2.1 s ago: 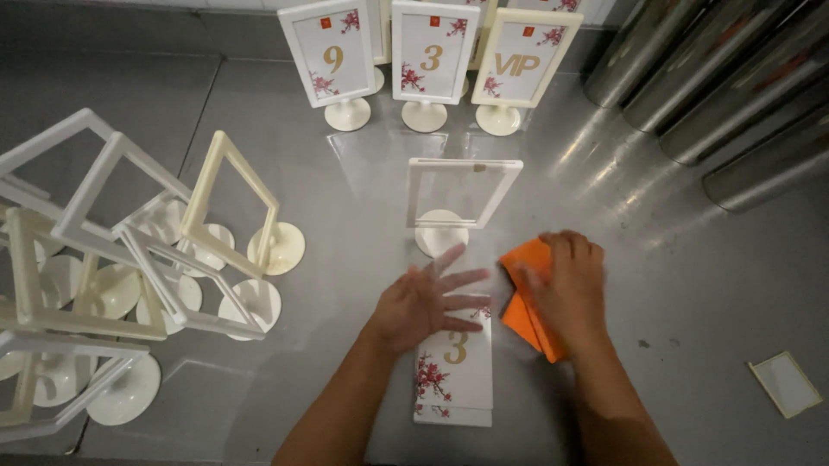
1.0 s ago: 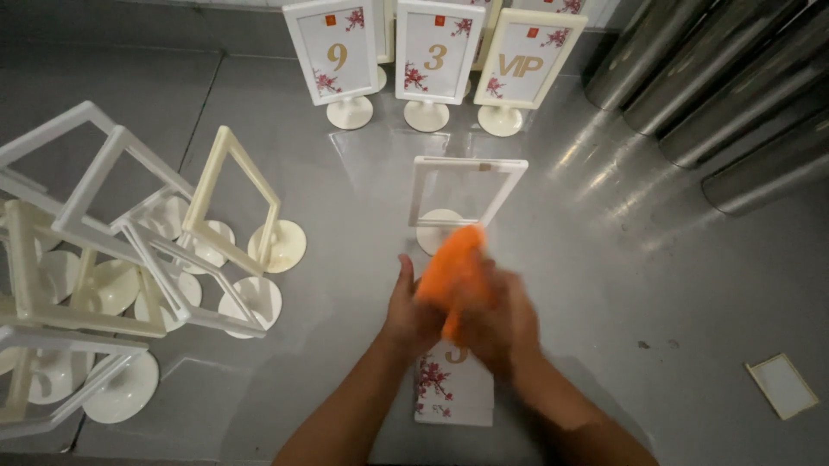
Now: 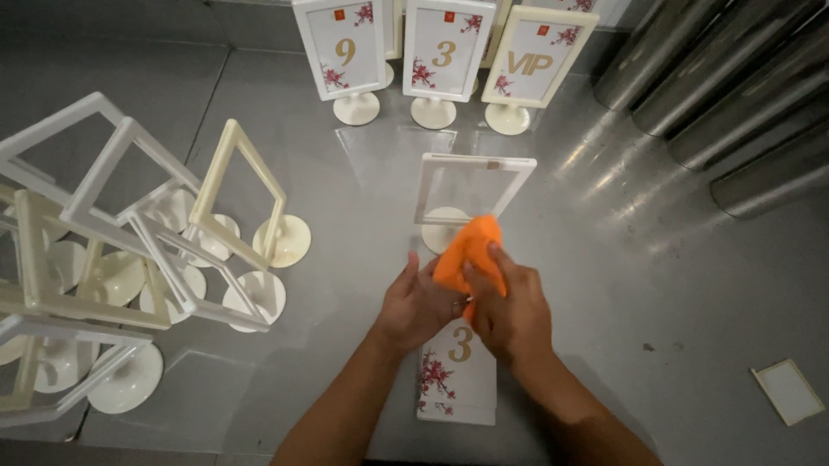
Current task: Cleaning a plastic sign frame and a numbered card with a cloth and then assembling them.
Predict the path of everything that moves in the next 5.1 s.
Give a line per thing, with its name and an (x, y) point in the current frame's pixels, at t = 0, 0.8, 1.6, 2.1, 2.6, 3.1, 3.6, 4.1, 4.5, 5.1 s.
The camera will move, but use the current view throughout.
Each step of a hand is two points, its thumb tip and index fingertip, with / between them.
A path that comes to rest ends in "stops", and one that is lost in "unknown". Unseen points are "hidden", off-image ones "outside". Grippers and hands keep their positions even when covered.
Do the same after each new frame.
orange cloth: (469, 259) (440, 288) (439, 290) (442, 280) (467, 266) (454, 278) (532, 264) (552, 275) stops
clear plastic sheet: (440, 285) (432, 281) hidden hidden (444, 281) (441, 281) (442, 279) (451, 275) (454, 290) (452, 270)
left hand: (411, 252)/(470, 246) (393, 248)/(458, 233) (412, 253)/(476, 247) (418, 258)/(475, 247) (412, 253)/(476, 248) (406, 251)/(472, 244) (395, 248)/(459, 237) (432, 268)/(455, 243) (440, 271)/(451, 257) (402, 255)/(462, 241)
right hand: (478, 297)/(469, 266) (457, 322)/(435, 302) (458, 328)/(434, 307) (439, 307)/(431, 290) (465, 286)/(484, 255) (463, 302)/(469, 309) (534, 263)/(542, 234) (478, 304)/(496, 294) (436, 355)/(435, 310) (481, 292)/(496, 249)

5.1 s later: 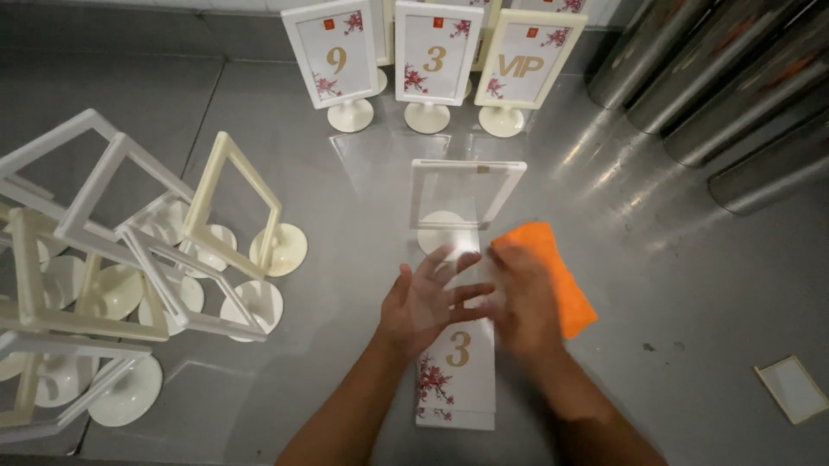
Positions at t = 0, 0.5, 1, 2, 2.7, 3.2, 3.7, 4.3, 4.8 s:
orange cloth: (549, 274) (535, 264) (466, 265) (442, 286) (465, 267) (465, 267) (467, 268) (464, 272) (477, 263)
clear plastic sheet: (447, 274) (443, 285) (448, 288) hidden (439, 290) (435, 288) (434, 286) (438, 285) (445, 285)
left hand: (397, 261)/(457, 245) (395, 254)/(454, 236) (410, 274)/(465, 257) (405, 271)/(469, 256) (397, 259)/(453, 239) (389, 256)/(443, 234) (387, 257)/(442, 234) (394, 258)/(453, 242) (406, 260)/(465, 249)
right hand: (478, 295)/(491, 252) (544, 265)/(550, 221) (466, 300)/(456, 269) (452, 319)/(436, 294) (464, 309)/(456, 270) (471, 304)/(455, 268) (468, 283)/(477, 252) (471, 308)/(455, 278) (480, 290)/(475, 261)

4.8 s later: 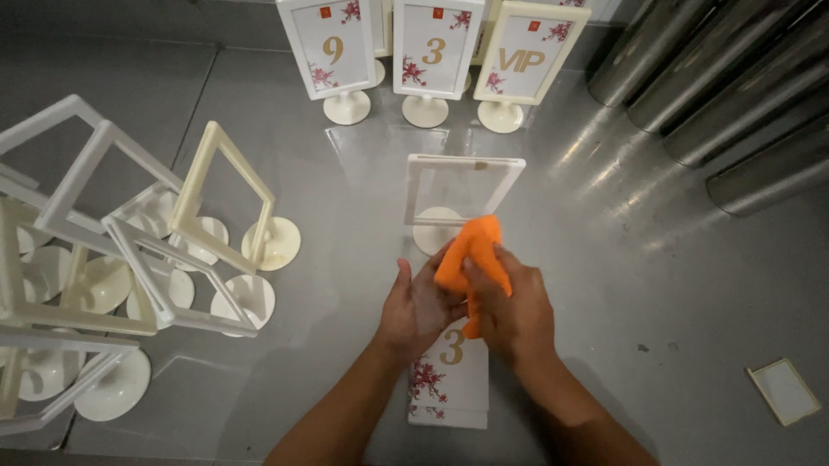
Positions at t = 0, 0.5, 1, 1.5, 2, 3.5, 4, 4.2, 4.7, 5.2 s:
orange cloth: (473, 260) (486, 254) (477, 257) (467, 265) (518, 250) (528, 255) stops
clear plastic sheet: (440, 282) (452, 280) (444, 281) (437, 280) (435, 258) (514, 236) (515, 231) (518, 210) (511, 170) (507, 174)
white sign frame with round base: (460, 193) (460, 193) (460, 193) (460, 193) (460, 193) (460, 193) (429, 206) (410, 208) (413, 215) (424, 219)
left hand: (401, 256)/(461, 246) (413, 263)/(468, 261) (401, 257)/(460, 246) (387, 254)/(445, 236) (389, 252)/(437, 229) (414, 237)/(395, 202) (379, 223)/(378, 208) (355, 217)/(361, 201) (360, 223)/(362, 211) (370, 225)/(373, 213)
right hand: (475, 287)/(470, 258) (488, 277)/(490, 243) (481, 294)/(469, 257) (469, 300)/(458, 268) (521, 279)/(518, 243) (557, 248)/(554, 245) (561, 240)/(558, 235) (557, 226)/(554, 218) (560, 189)/(560, 179) (561, 189)/(562, 182)

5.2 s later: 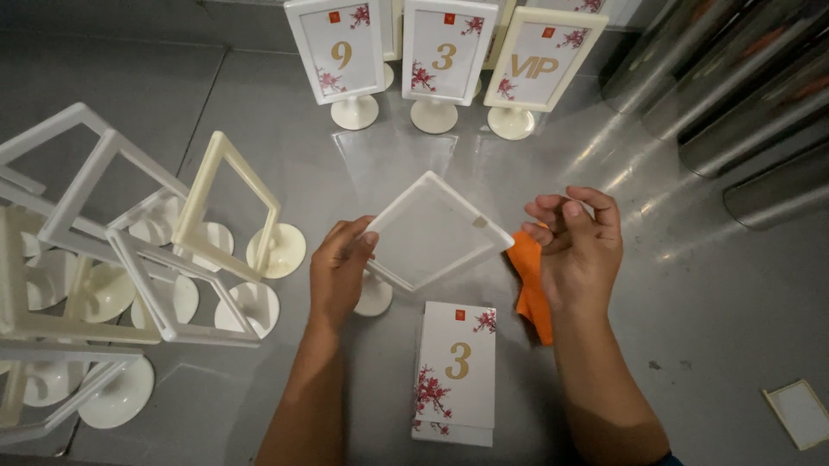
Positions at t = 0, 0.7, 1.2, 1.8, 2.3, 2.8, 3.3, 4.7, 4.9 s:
clear plastic sheet: (516, 184) (459, 223) (455, 231) (458, 232) (455, 229) (459, 235) (461, 233) (468, 164) (468, 164)
white sign frame with round base: (429, 232) (436, 233) (445, 235) (449, 234) (451, 232) (458, 238) (460, 236) (468, 168) (468, 168)
floral number 3 card: (457, 364) (457, 364) (457, 364) (457, 364) (457, 364) (457, 364) (457, 364) (467, 354) (471, 347)
left hand: (374, 233)/(377, 221) (384, 237)/(388, 223) (387, 237)/(393, 229) (390, 240)/(395, 233) (404, 243)/(407, 237) (420, 244)/(422, 243) (411, 257)/(403, 243) (443, 315)/(435, 299) (446, 305)/(437, 295)
right hand: (571, 201)/(572, 194) (517, 228)/(522, 216) (536, 224)/(565, 195) (541, 223)/(576, 193) (521, 234)/(547, 197) (471, 248)/(468, 245) (484, 268)/(485, 246) (479, 319)/(487, 305) (488, 307)/(489, 300)

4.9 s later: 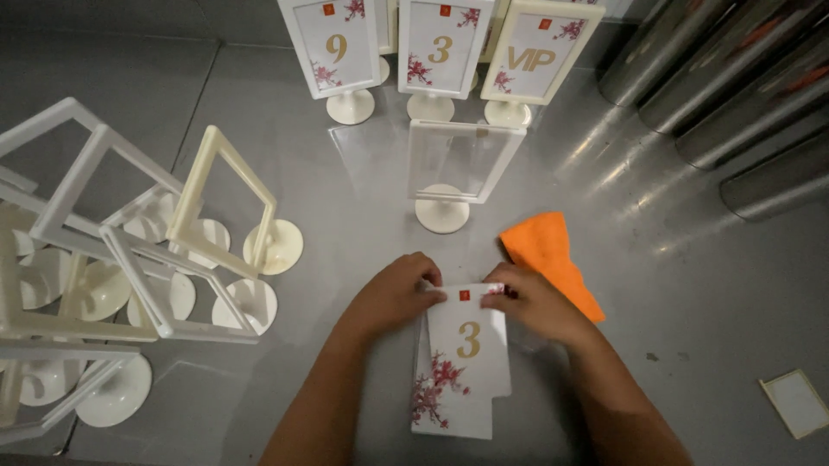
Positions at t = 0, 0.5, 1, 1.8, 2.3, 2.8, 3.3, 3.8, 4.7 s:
orange cloth: (551, 263) (551, 263) (534, 262) (461, 229) (433, 236) (416, 249) (413, 255) (410, 271) (430, 254)
floral number 3 card: (468, 342) (456, 265) (442, 248) (445, 259) (450, 260) (436, 246) (435, 242) (431, 242) (425, 242)
left hand: (442, 300)/(434, 291) (414, 256)/(459, 259) (397, 243)/(446, 237) (399, 246)/(454, 237) (412, 244)/(455, 230) (389, 241)/(438, 227) (384, 241)/(437, 229) (379, 238)/(441, 230) (378, 234)/(441, 223)
right hand: (485, 302)/(486, 295) (495, 229)/(494, 214) (537, 266)/(530, 231) (466, 258)/(456, 228) (449, 274)/(430, 256) (436, 290)/(417, 265) (421, 313)/(413, 275) (440, 300)/(413, 288) (448, 294)/(437, 263)

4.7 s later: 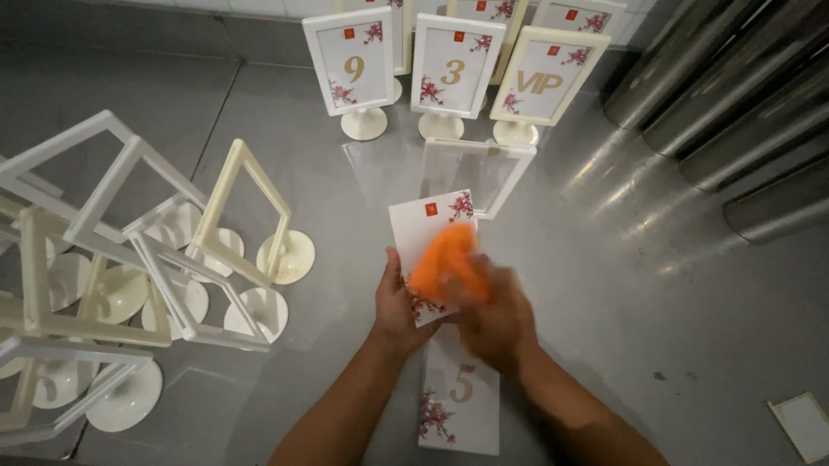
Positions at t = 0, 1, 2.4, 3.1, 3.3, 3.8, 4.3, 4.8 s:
orange cloth: (447, 265) (446, 272) (460, 259) (457, 261) (435, 280) (451, 264) (464, 253) (469, 252)
right hand: (456, 308)/(446, 276) (449, 303)/(443, 283) (475, 299)/(455, 272) (465, 299)/(454, 270) (447, 316)/(430, 296) (461, 303)/(449, 278) (474, 292)/(461, 268) (477, 286)/(464, 262)

